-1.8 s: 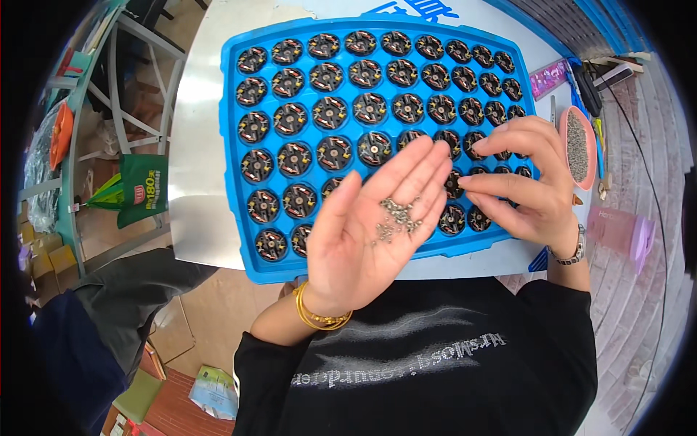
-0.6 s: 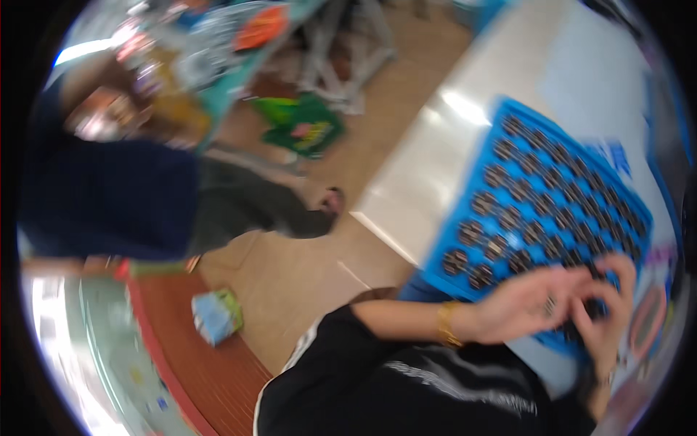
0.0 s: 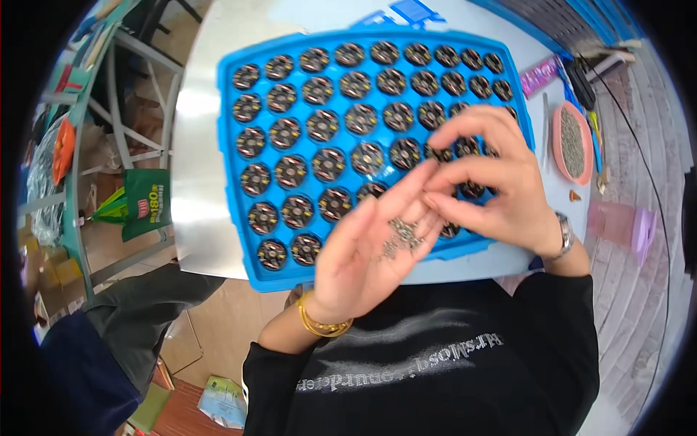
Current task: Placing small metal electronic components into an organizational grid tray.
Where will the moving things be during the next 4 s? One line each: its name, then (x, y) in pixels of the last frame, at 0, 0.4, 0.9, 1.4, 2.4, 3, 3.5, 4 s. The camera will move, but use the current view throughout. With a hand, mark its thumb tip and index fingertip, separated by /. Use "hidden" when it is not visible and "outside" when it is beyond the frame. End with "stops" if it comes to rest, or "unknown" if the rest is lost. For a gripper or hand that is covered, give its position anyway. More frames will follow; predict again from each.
handful of small metal components: (401, 237) hidden hidden hidden (378, 226) (379, 222) (380, 219) (410, 200)
right hand: (442, 196)/(444, 184) (467, 202)/(469, 189) (465, 235)/(464, 227) (470, 231)/(467, 225) (463, 239)/(466, 231) (478, 244)/(469, 237) (459, 204)/(449, 186) (447, 192)/(449, 181)

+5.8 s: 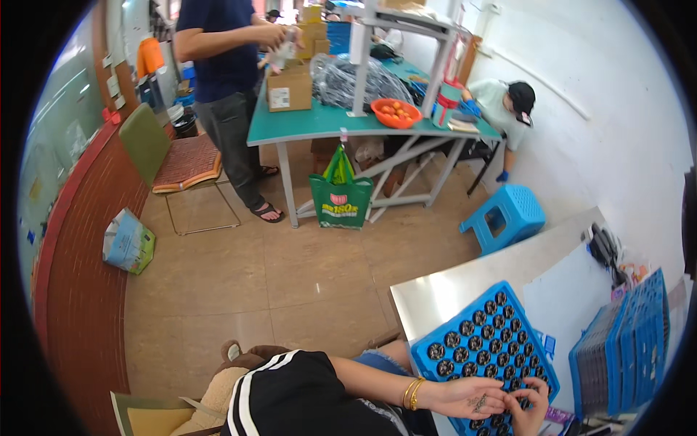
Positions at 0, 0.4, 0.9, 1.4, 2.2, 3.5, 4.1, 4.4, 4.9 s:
handful of small metal components: (478, 402) (474, 400) (472, 396) (476, 373) hidden (478, 377) stops
left hand: (498, 384)/(511, 402) (495, 377)/(504, 398) (495, 369)/(502, 395) (490, 344)/(502, 358) unknown
right hand: (510, 396)/(517, 394) (506, 402)/(511, 397) (508, 404)/(515, 397) (467, 423)/(474, 419) (465, 425)/(472, 417) (499, 394)/(504, 389) (488, 409)/(493, 404) (485, 415)/(488, 407) (481, 396)/(490, 386)

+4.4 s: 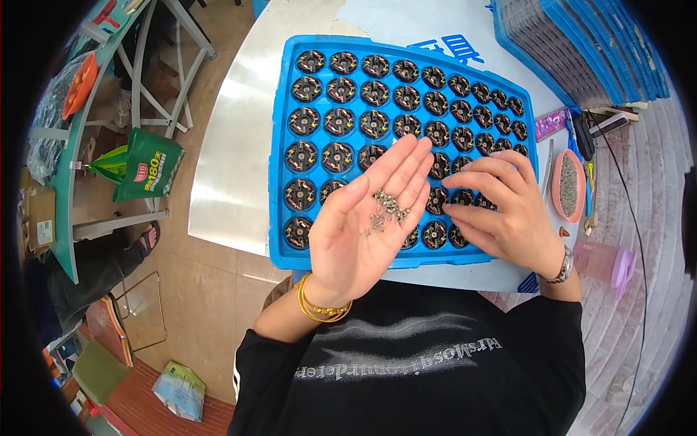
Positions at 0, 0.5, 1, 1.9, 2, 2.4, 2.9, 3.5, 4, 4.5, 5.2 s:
handful of small metal components: (387, 209) (390, 211) (394, 216) (396, 218) (389, 213) (387, 210) (385, 207) (398, 216) (395, 216) (396, 217) (399, 221)
left hand: (360, 173)/(412, 138) (355, 166)/(416, 146) (366, 170)/(427, 144) (368, 171)/(428, 155) (358, 165)/(419, 148) unknown
right hand: (465, 220)/(459, 212) (431, 219)/(430, 202) (442, 213)/(444, 200) (446, 184)/(445, 172) (454, 184)/(451, 170) (461, 180)/(457, 169) (472, 180)/(462, 168) (444, 186)/(440, 178) (454, 172)/(446, 155) (459, 171)/(454, 159) (455, 162)/(455, 151)

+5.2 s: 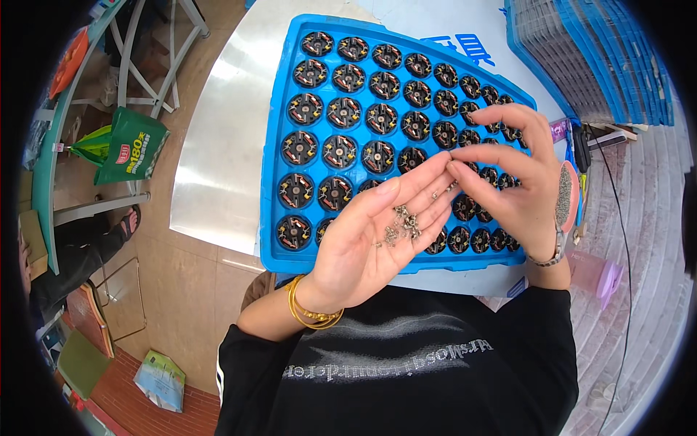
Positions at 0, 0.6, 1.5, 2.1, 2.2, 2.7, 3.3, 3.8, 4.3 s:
handful of small metal components: (402, 225) (404, 227) (389, 214) (398, 223) (403, 226) (406, 233) (407, 233) (394, 220) (387, 212)
left hand: (382, 172)/(442, 161) (385, 179)/(443, 166) (361, 164)/(423, 143) (378, 169)/(436, 157) (387, 173)/(442, 164) (399, 183)/(446, 172) (407, 189)/(453, 176) (382, 172)/(436, 152) (364, 165)/(420, 139)
right hand: (462, 166)/(465, 155) (459, 179)/(460, 167) (472, 158)/(462, 143) (462, 174)/(462, 158) (456, 175)/(456, 159) (469, 175)/(466, 164) (470, 150)/(476, 139) (467, 116)/(468, 107) (465, 156)/(463, 139)

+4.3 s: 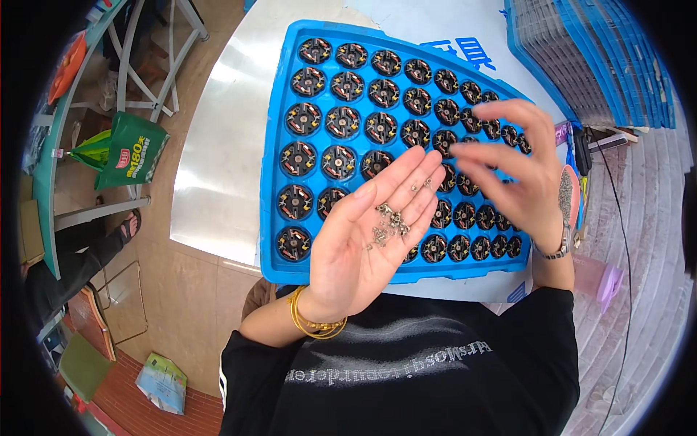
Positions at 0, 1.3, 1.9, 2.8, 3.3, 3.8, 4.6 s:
left hand: (364, 176)/(420, 149) (374, 179)/(432, 159) (375, 183)/(435, 159) unknown
right hand: (466, 164)/(464, 148) (463, 175)/(461, 165) (484, 95)/(483, 88) (471, 133)/(461, 119) (458, 174)/(457, 166) (453, 89)/(454, 83) (449, 144)/(442, 128)

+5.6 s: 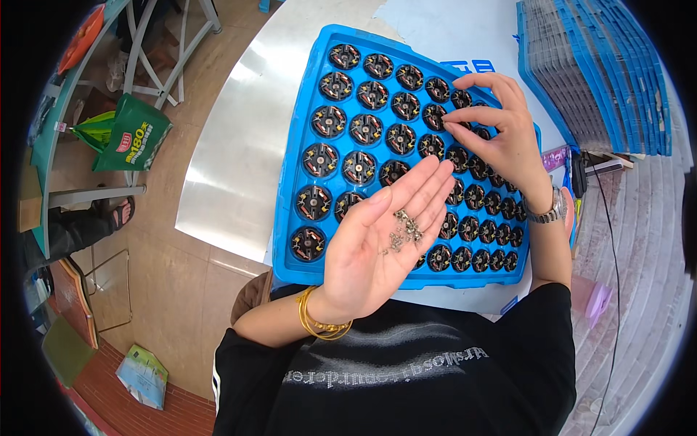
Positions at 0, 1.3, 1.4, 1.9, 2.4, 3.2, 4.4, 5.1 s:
right hand: (459, 127)/(455, 117) (466, 139)/(457, 128) (463, 173)/(457, 156) (435, 221)/(430, 210) (445, 212)/(444, 199) (468, 206)/(462, 193) (468, 161)/(467, 153) (464, 169)/(451, 160)

